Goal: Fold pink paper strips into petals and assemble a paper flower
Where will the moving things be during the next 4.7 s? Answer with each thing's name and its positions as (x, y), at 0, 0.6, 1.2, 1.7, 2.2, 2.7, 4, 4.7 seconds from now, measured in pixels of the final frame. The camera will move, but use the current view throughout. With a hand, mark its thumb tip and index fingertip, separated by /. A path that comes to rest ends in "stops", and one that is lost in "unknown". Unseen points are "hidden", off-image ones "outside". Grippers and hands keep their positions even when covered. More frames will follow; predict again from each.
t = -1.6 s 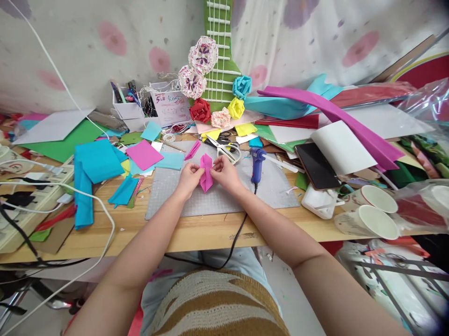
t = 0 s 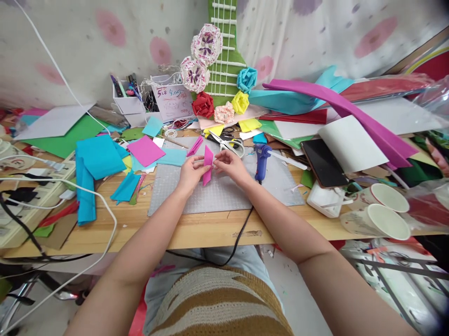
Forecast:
folded pink paper petal: (208, 166) (212, 171) (210, 171) (210, 171) (211, 167) (213, 164) (217, 174) (216, 178)
left hand: (213, 166)/(206, 157) (222, 178)/(219, 170) (221, 177)/(221, 180) (219, 174)/(219, 179) (219, 173)/(217, 179) (219, 169)/(219, 176) (221, 178)/(222, 187) (226, 170)/(228, 178)
right hand: (210, 162)/(215, 158) (212, 162)/(216, 166) (212, 165)/(217, 167) (212, 164)/(216, 168) (210, 165)/(212, 169) (211, 160)/(205, 161) (222, 151)/(210, 157) (215, 164)/(206, 169)

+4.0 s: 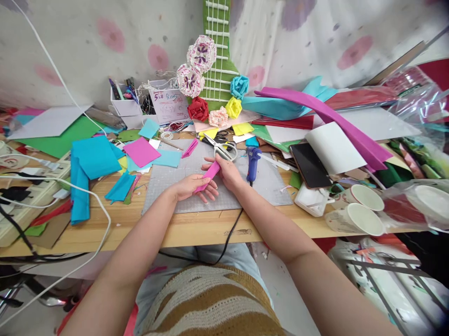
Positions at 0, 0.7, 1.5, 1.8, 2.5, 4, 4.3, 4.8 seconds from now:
folded pink paper petal: (209, 175) (207, 178) (208, 170) (206, 167) (183, 139) (187, 145) stops
thin wooden stick: (172, 146) (172, 146) (172, 146) (172, 146) hidden hidden (187, 145) (185, 148)
left hand: (213, 179)/(214, 188) (218, 172)/(220, 179) (211, 183)/(209, 193) (205, 180)/(206, 191) (186, 147)/(181, 146) (189, 146)/(194, 145) (170, 143)/(182, 136) (148, 165)/(145, 157)
right hand: (215, 153)/(203, 159) (208, 166)/(199, 171) (205, 170)/(201, 167) (200, 174)/(199, 169) (204, 166)/(205, 159) (204, 174)/(203, 166) (204, 174)/(203, 166) (217, 165)/(215, 162)

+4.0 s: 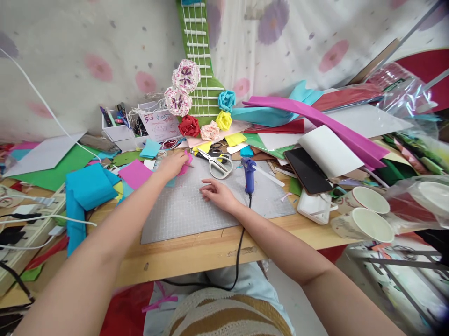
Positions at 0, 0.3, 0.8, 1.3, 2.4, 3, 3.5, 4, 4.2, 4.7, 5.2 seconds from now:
pink paper sheet: (135, 174) (135, 174) (137, 173) (137, 172) (179, 189) (195, 190) (193, 195) stops
left hand: (184, 163)/(189, 161) (165, 163)/(176, 155) (145, 187)/(142, 179) (146, 185)/(140, 181) (183, 188)/(182, 190) (192, 204)/(189, 192) (187, 195)/(182, 185) (181, 192)/(170, 182) (178, 193)/(169, 183) (179, 193)/(170, 185) (180, 193)/(171, 187)
right hand: (202, 192)/(200, 183) (202, 192)/(200, 183) (214, 181)/(211, 178) (211, 184)/(209, 181) (207, 190)/(205, 176) (206, 189)/(205, 189) (204, 190)/(201, 189) (206, 187)/(204, 177) stops

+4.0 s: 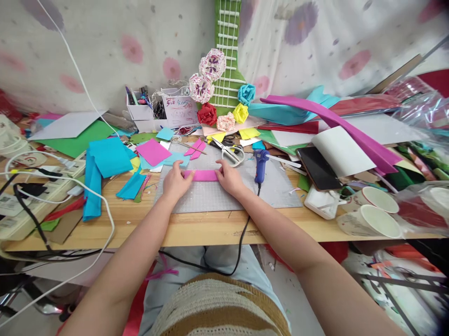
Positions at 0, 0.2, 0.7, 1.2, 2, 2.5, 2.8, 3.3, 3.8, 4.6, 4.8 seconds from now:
left hand: (193, 172)/(184, 162) (190, 173)/(182, 163) (191, 173)/(183, 165) (192, 173)/(183, 167) (214, 193)/(212, 174) unknown
right hand: (218, 171)/(216, 162) (216, 170)/(215, 162) (218, 170)/(215, 163) (217, 170)/(216, 165) (217, 170)/(216, 166) (213, 175)/(211, 163) (217, 176)/(215, 160) (210, 186)/(207, 172) (210, 188)/(209, 172) (215, 180)/(211, 166) (219, 178)/(212, 168)

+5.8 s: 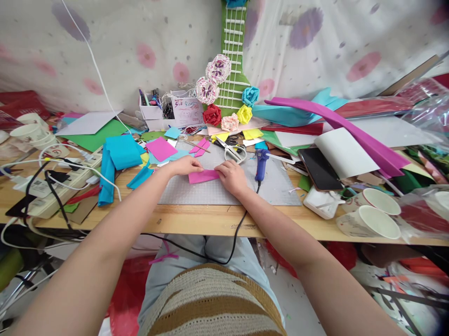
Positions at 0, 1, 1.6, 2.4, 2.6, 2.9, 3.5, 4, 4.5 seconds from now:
pink paper sheet: (204, 175) (205, 170) stops
left hand: (204, 171)/(201, 175) (204, 168)/(206, 166) (199, 166)/(200, 158) (203, 182)/(203, 178) (203, 183)/(203, 178) (203, 182)/(203, 178) (207, 179)/(204, 176) stops
right hand: (217, 170)/(213, 170) (217, 174)/(209, 171) (211, 177)/(206, 179) (209, 177)/(210, 177) (207, 177)/(210, 176) (207, 176)/(210, 176) (207, 175)/(211, 173) (207, 177)/(210, 165) (217, 173)/(215, 162)

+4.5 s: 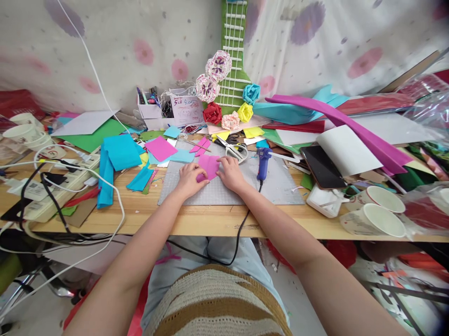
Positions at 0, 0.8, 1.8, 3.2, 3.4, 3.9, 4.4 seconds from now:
left hand: (208, 181)/(206, 177) (198, 177)/(203, 174) (208, 176)/(204, 179) (207, 177)/(205, 175) (208, 177)/(207, 174) (208, 179)/(209, 176) (200, 178)/(204, 177)
right hand: (218, 172)/(216, 161) (223, 172)/(215, 173) (215, 177)/(216, 182) (210, 181)/(214, 181) stops

